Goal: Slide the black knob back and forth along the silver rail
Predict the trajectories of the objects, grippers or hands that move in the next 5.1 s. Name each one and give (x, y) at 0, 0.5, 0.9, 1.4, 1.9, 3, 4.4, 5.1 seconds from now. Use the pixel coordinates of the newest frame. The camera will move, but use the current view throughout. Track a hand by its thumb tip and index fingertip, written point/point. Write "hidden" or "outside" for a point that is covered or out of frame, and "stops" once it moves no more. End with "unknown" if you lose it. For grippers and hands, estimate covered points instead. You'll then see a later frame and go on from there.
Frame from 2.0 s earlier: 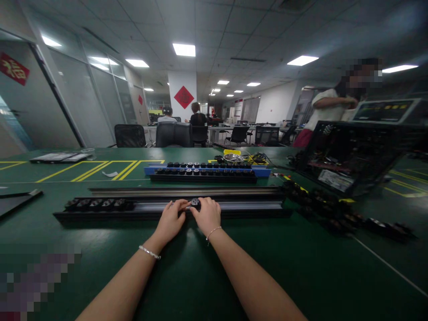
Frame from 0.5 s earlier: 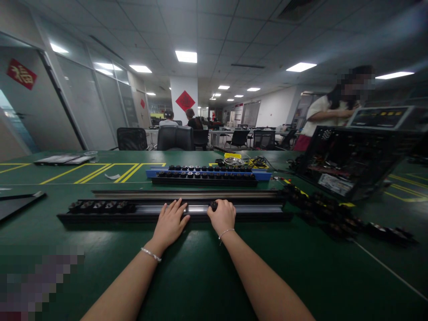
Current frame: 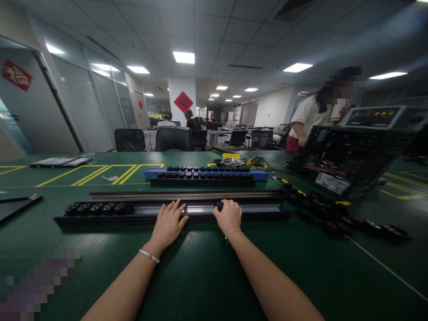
black knob: (220, 206) (230, 205) (235, 206) (245, 205) (261, 204) (279, 205) (319, 206) hidden
left hand: (186, 217)/(185, 205) (186, 217)/(185, 206) (185, 216)/(185, 206) (186, 217)/(185, 206) (185, 217)/(185, 206) (185, 217)/(184, 207) (179, 214)/(180, 206) (134, 207)/(121, 202)
right hand: (218, 207)/(220, 205) (228, 207)/(230, 205) (233, 207)/(234, 205) (242, 207)/(244, 204) (257, 206)/(259, 204) (274, 206)/(279, 203) (316, 209)/(319, 203) (270, 201)/(268, 194)

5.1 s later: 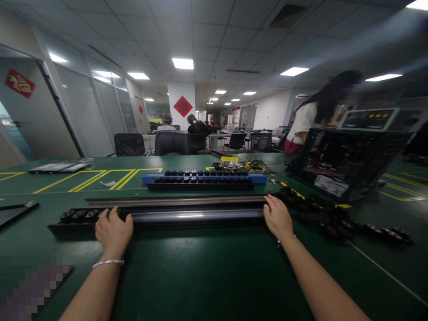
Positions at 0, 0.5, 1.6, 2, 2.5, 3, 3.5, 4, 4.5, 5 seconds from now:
black knob: (115, 215) (115, 216) (132, 213) (143, 212) (158, 212) (163, 211) (167, 212) (176, 211) (183, 211) (186, 211)
left hand: (129, 213)/(117, 208) (122, 213)/(115, 212) (140, 210)/(129, 208) (149, 210)/(139, 207) (163, 211)/(155, 206) (168, 212)/(162, 208) (171, 213)/(166, 208) (177, 215)/(174, 209) (176, 218)/(178, 210) (175, 221)/(181, 210)
right hand: (267, 205)/(266, 198) (248, 211)/(244, 205) unknown

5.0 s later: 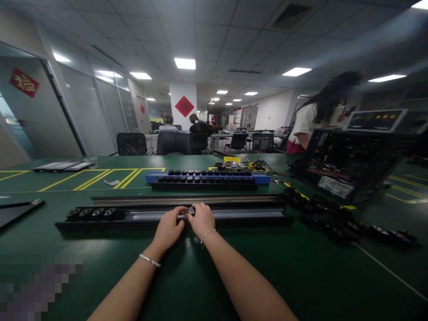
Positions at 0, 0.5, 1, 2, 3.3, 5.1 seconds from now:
black knob: (191, 210) (201, 210) (204, 209) (225, 210) (268, 208) hidden
left hand: (180, 220)/(186, 210) (184, 217)/(186, 210) (184, 217)/(186, 210) (184, 217)/(186, 210) (184, 217)/(186, 210) (170, 212)/(170, 207)
right hand: (190, 214)/(192, 207) (200, 213)/(201, 206) (203, 213)/(205, 205) (224, 212)/(225, 205) (267, 211)/(268, 204) unknown

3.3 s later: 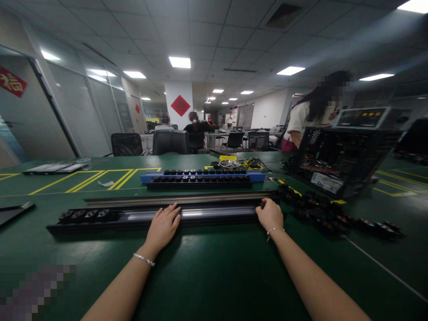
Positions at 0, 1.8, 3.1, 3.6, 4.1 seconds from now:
black knob: (103, 213) (103, 213) (109, 216) (120, 214) (130, 211)
left hand: (179, 216)/(181, 209) (165, 212)/(166, 207) (119, 213)/(107, 215) (129, 213)/(117, 213) (137, 210)/(124, 206)

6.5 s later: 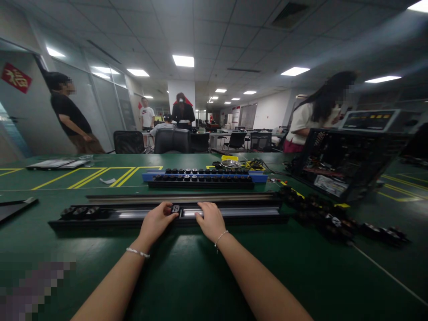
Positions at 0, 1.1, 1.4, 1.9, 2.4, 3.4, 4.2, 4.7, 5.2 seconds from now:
black knob: (175, 209) (185, 209) (195, 208) (210, 208) (223, 208) (255, 207) (275, 207) (283, 207) (313, 205)
right hand: (198, 212)/(198, 204) (184, 213)/(187, 208) (193, 213)/(195, 209) (209, 212)/(210, 209) (221, 212)/(222, 208) (253, 210)/(254, 206) (272, 209)/(273, 206) (280, 209)/(282, 205) (309, 206)/(312, 202)

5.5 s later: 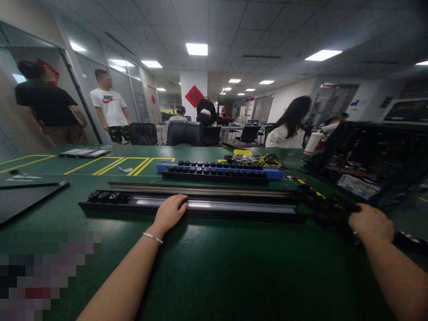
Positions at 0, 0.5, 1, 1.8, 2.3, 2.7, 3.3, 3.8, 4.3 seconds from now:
black knob: (114, 196) (114, 196) (115, 196) (115, 197) (115, 198) (124, 199) (141, 199) (151, 199) (161, 199)
left hand: (185, 204)/(187, 197) (185, 203)/(185, 198) (143, 194)/(130, 187) (123, 196)/(111, 197) (126, 197)/(116, 197) (132, 197)/(124, 198) (149, 198)/(140, 199) (155, 198)/(149, 200) (165, 199)/(157, 198)
right hand: (355, 214)/(356, 205) (311, 199)/(310, 193) (269, 205)/(266, 196) stops

